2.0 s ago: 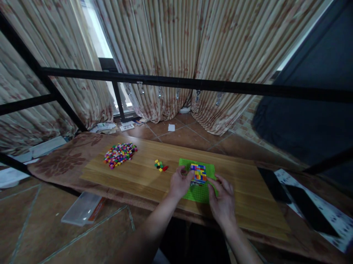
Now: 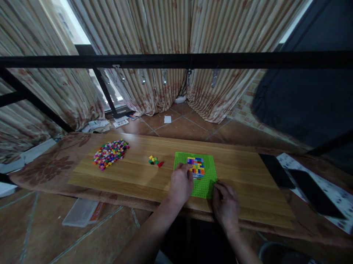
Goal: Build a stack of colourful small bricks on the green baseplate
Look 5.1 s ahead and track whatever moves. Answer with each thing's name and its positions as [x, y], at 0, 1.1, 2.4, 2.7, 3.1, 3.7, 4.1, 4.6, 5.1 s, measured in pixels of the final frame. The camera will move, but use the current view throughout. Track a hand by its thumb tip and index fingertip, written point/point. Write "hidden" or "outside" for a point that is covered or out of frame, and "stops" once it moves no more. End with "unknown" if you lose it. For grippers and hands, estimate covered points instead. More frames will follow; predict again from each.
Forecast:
small purple brick: hidden hidden hidden hidden [150, 162] [163, 168] [169, 168] [187, 163] [189, 163]
left hand: [190, 172]/[195, 168] [190, 170]/[190, 164] [174, 193]/[175, 181] [151, 173]/[153, 166] [151, 167]/[155, 165] [163, 167]/[166, 167] [169, 164]/[172, 167] [187, 165]/[188, 163] [189, 165]/[187, 164]

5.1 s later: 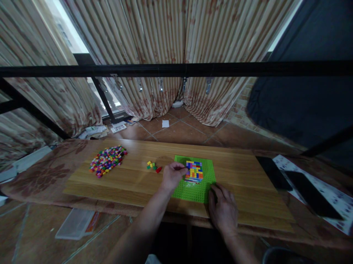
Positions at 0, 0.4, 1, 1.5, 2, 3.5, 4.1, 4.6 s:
left hand: [187, 170]/[185, 168] [188, 169]/[187, 169] [187, 169]/[188, 168] [186, 169]/[187, 167] [188, 167]/[188, 168] [185, 163]/[185, 167] [152, 177]/[153, 173] [156, 176]/[158, 174]

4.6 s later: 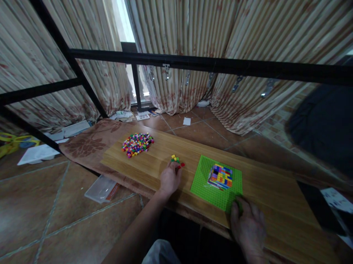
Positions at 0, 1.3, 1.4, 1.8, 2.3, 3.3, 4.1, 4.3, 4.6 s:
small red brick: [179, 167] [216, 172] stops
small red brick: [183, 165] [183, 165] [183, 165] [183, 165] [183, 165] [183, 165] [183, 164] [192, 170] [205, 172]
left hand: [181, 170]/[182, 168] [214, 173]/[219, 175] [213, 173]/[218, 174] [215, 173]/[220, 175] [217, 173]/[220, 175] [213, 172]/[212, 170] [183, 167]/[185, 167] [195, 173]/[197, 172] [209, 176]/[209, 174]

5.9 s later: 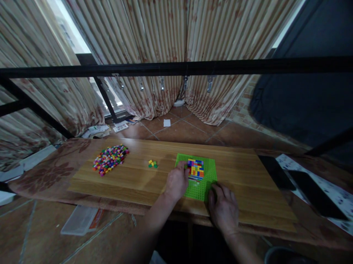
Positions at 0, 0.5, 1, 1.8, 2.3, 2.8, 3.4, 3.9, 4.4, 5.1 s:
small green brick: [150, 166] [150, 166] [150, 166] [148, 169] [166, 177] [187, 173] [189, 172] [190, 172] [187, 174] [187, 174]
left hand: [187, 170]/[187, 165] [187, 169]/[187, 165] [187, 168]/[188, 166] [150, 171]/[151, 167] [165, 178]/[168, 177] [185, 176]/[189, 176] [189, 172]/[188, 172] [190, 172]/[188, 171] [173, 167]/[171, 162] [122, 158]/[128, 156]

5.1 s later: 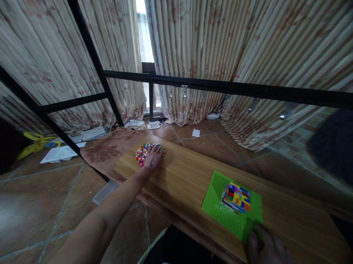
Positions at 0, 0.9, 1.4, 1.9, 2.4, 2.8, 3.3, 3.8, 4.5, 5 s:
left hand: [161, 156]/[166, 155] [214, 208]/[214, 196] [217, 234]/[221, 219] [211, 222]/[217, 210] [242, 219]/[241, 196] [250, 223]/[246, 193] [246, 222]/[247, 193] [241, 218]/[244, 192] [208, 215]/[210, 196] [213, 228]/[215, 212]
right hand: [253, 236]/[254, 228] [258, 234]/[253, 224] [224, 179]/[225, 176] [238, 174]/[230, 173] [297, 254]/[280, 240] [279, 258]/[271, 241] [280, 262]/[271, 242] outside/[269, 243] outside/[270, 248] [233, 214]/[256, 206]

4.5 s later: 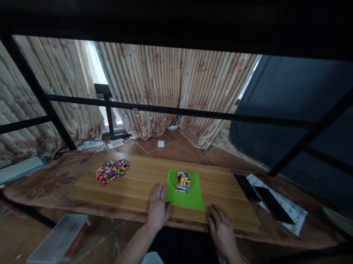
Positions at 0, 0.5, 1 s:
left hand: [169, 203]/[168, 188] [173, 210]/[174, 199] [175, 220]/[176, 203]
right hand: [211, 218]/[209, 208] [183, 193]/[196, 183] [182, 187]/[197, 179]

